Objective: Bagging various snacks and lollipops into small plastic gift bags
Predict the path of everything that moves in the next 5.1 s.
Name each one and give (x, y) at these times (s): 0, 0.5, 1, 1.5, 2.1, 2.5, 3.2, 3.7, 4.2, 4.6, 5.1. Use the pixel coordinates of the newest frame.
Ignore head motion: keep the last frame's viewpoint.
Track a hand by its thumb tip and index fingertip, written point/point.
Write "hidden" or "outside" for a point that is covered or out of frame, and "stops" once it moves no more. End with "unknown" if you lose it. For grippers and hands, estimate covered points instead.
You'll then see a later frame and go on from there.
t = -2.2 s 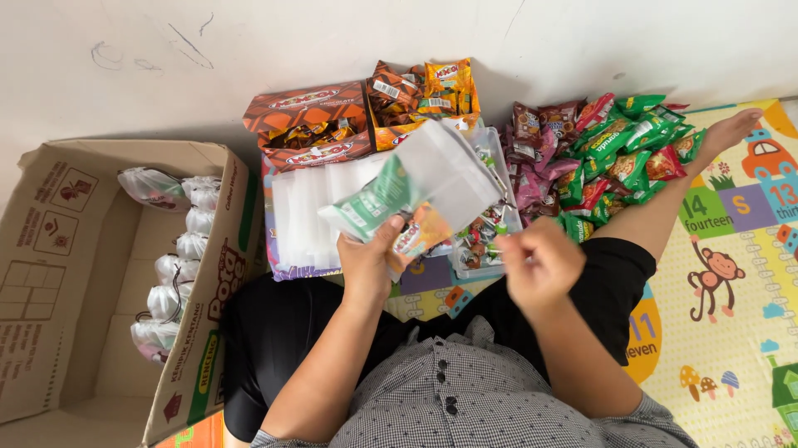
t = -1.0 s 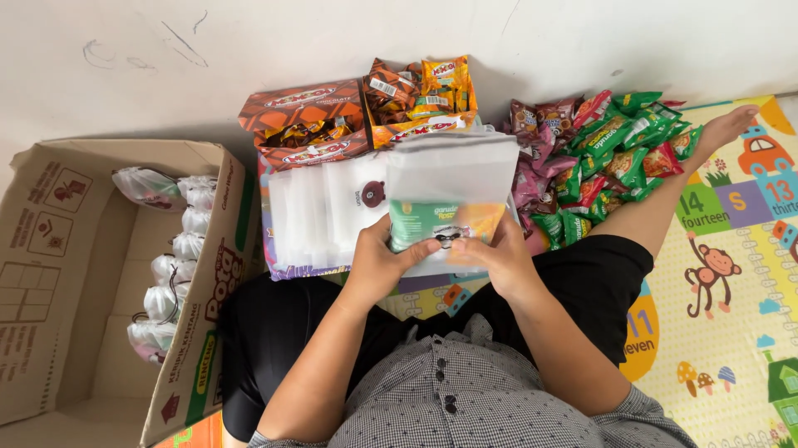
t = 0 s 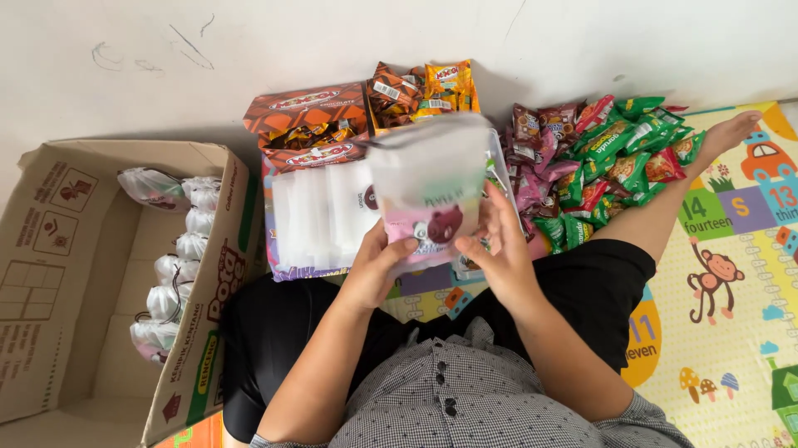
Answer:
frosted bear-print drawstring gift bag: (430, 193) (438, 207) (443, 209) (463, 276) (426, 248) (455, 260) (436, 219) (449, 233) (444, 228) (436, 204) (456, 217)
left hand: (418, 241)/(422, 215) (448, 271)/(425, 219) (444, 273)/(414, 228) (429, 255)/(438, 220) (400, 241)/(395, 217) (420, 246)/(411, 226) (425, 255)/(401, 211) (418, 268)/(407, 225) (432, 267)/(416, 226) (443, 251)/(422, 214) (403, 180)/(426, 168)
right hand: (459, 239)/(484, 183) (453, 234)/(464, 217) (456, 253)/(465, 221) (498, 281)/(473, 229) (506, 225)/(504, 202) (475, 214)/(491, 205) (518, 198)/(533, 180) (496, 238)/(499, 217) (476, 252)/(481, 206) (498, 190)/(515, 165) (527, 173)/(519, 163)

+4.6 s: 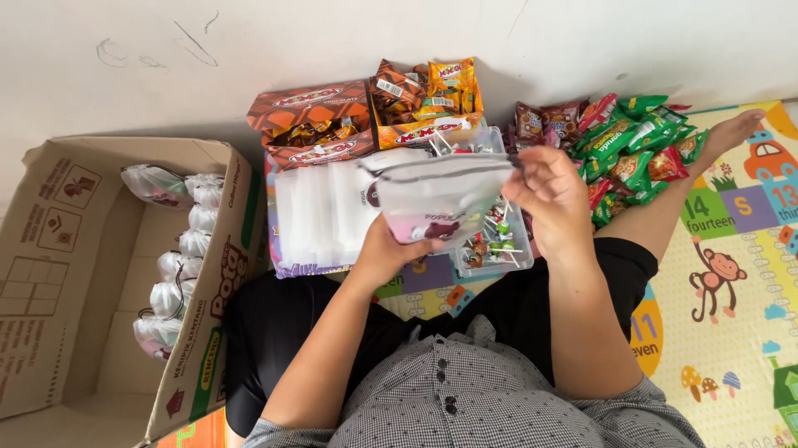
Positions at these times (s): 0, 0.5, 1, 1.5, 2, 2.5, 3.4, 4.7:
frosted bear-print drawstring gift bag: (439, 199) (461, 212) (456, 212) (448, 205) (466, 234) (483, 229) (454, 189) (431, 185)
left hand: (446, 246)/(425, 209) (407, 175)/(430, 163) (348, 176)/(375, 166) (454, 236)/(422, 172) (470, 265)/(452, 213) (479, 265)/(459, 216) (456, 216)/(432, 191) (433, 232)/(400, 192)
right hand: (501, 185)/(519, 160) (530, 168)/(523, 159) (575, 137)/(550, 149) (461, 177)/(467, 170) (451, 194)/(480, 186) (489, 150)/(512, 167) (453, 270)/(501, 167) (476, 225)/(486, 177)

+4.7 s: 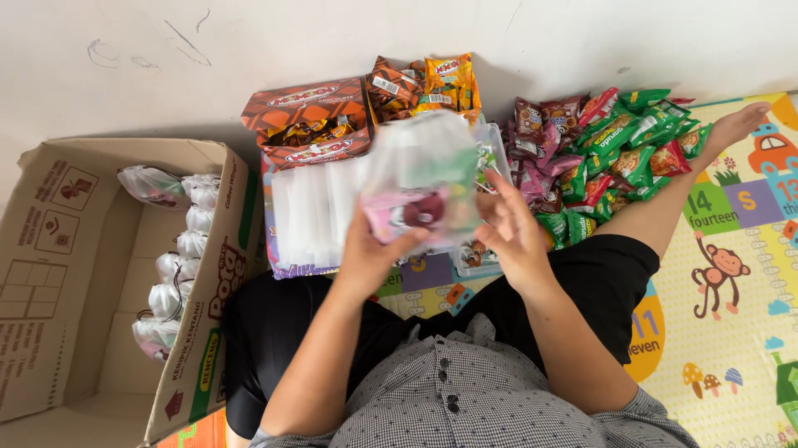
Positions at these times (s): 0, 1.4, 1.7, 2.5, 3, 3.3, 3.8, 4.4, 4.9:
frosted bear-print drawstring gift bag: (426, 184) (151, 238) (150, 223) stops
brown KKO chocolate packet: (394, 82) (394, 82) (394, 82) (393, 83) (420, 119) (446, 209) (458, 235) (443, 246) (448, 241)
left hand: (429, 232)/(396, 192) (135, 255)/(129, 242) (143, 233)/(114, 238) (394, 237)/(403, 221) (374, 220)/(370, 199) (434, 209)/(427, 199) (441, 228)/(436, 216) (457, 240)/(448, 230) (419, 215)/(416, 226)
right hand: (473, 224)/(483, 175) (507, 211)/(508, 194) (495, 209)/(494, 193) (407, 105)/(412, 74) (444, 120)/(439, 116) (464, 193)/(453, 196) (475, 205)/(482, 234) (432, 261)/(442, 246) (457, 236)/(463, 230)

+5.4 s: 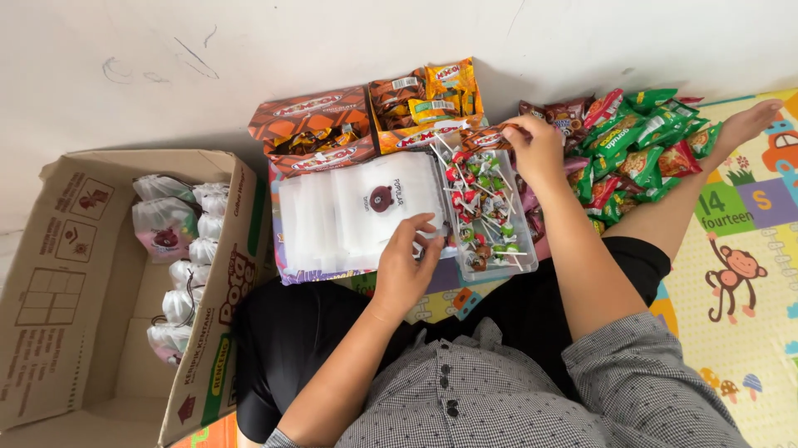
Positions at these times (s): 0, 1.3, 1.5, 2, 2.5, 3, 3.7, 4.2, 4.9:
pink Hello Panda packet: (575, 165) (568, 167) (567, 163) (485, 213) (474, 237) (484, 235) (485, 141) (465, 137) (465, 137)
green Garuda Rosta peanut packet: (582, 184) (582, 184) (582, 184) (582, 184) (582, 184) (582, 184) (582, 184) (582, 184) (590, 169)
left hand: (442, 241)/(431, 218) (434, 245)/(432, 229) (425, 243)/(425, 227) (486, 226)/(476, 205) (466, 228)/(457, 236) (480, 237)/(465, 245) (452, 233)/(438, 201) (445, 236)/(436, 205) (450, 240)/(447, 218)
right hand: (502, 129)/(503, 124) (559, 190)/(556, 186) (569, 163)/(567, 164) (506, 215)/(525, 185) (485, 220)/(486, 224) (499, 222)/(494, 222) (484, 147)/(501, 129) (523, 143)/(547, 124) (591, 181)/(602, 183)

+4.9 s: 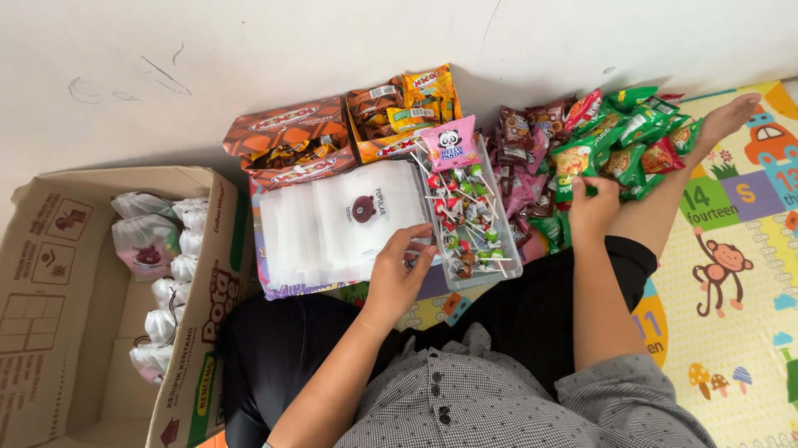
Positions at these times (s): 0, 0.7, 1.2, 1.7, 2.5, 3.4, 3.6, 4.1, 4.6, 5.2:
frosted bear-print drawstring gift bag: (368, 213) (368, 213) (368, 213) (368, 213) (368, 213) (368, 213) (369, 214) (374, 217) (383, 221) (377, 224)
green Garuda Rosta peanut packet: (574, 168) (456, 253) (446, 262) (462, 240) (461, 163) stops
left hand: (433, 248)/(430, 226) (452, 257)/(440, 248) (442, 252)/(426, 260) (424, 245)/(425, 225) (414, 249)/(408, 231) (409, 236)/(407, 229) (396, 231)/(398, 226) (412, 248)/(406, 237) (378, 239)/(378, 228) (392, 248)/(388, 215)
right hand: (575, 179)/(586, 181) (493, 225)/(491, 190) (464, 246)/(454, 221) (456, 236)/(471, 210) (460, 159)/(489, 126) (445, 200)/(447, 181) (419, 236)/(422, 212) (427, 240)/(431, 216) (443, 234)/(441, 229) (475, 172)/(484, 125)

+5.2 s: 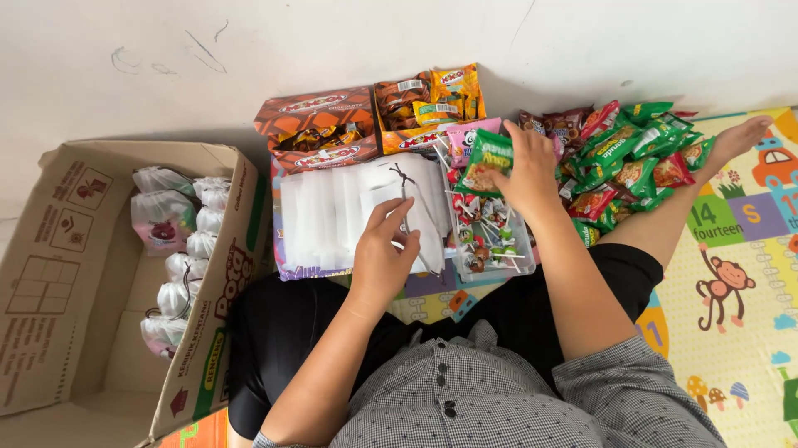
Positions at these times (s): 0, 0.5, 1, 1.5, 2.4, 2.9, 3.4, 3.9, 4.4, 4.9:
frosted bear-print drawstring gift bag: (399, 212) (404, 206) (386, 193) (407, 206) (448, 212) (464, 220) (447, 228) (375, 200) (393, 205) (398, 203)
pink Hello Panda packet: (466, 139) (466, 139) (466, 139) (466, 139) (466, 139) (466, 139) (466, 139) (468, 144) (471, 143) (510, 160)
green Garuda Rosta peanut packet: (487, 163) (494, 191) (454, 220) (407, 218) (415, 211) (424, 220) (414, 244) (358, 228) (375, 230) (377, 229)
left hand: (412, 235)/(411, 202) (412, 223)/(413, 190) (418, 222)/(429, 190) (462, 251)/(478, 231) (382, 186)/(374, 167) (411, 203)/(412, 193) (426, 249)/(416, 233) (363, 210)/(348, 203) (380, 211)/(367, 204) (385, 211)/(371, 205)
right hand: (495, 170)/(508, 125) (489, 199)/(521, 177) (445, 229)/(468, 210) (442, 233)/(433, 224) (471, 255)/(464, 249) (455, 230)/(450, 225) (465, 223)/(461, 219) (478, 153)/(476, 112) (470, 158)/(471, 123) (496, 171)/(513, 160)

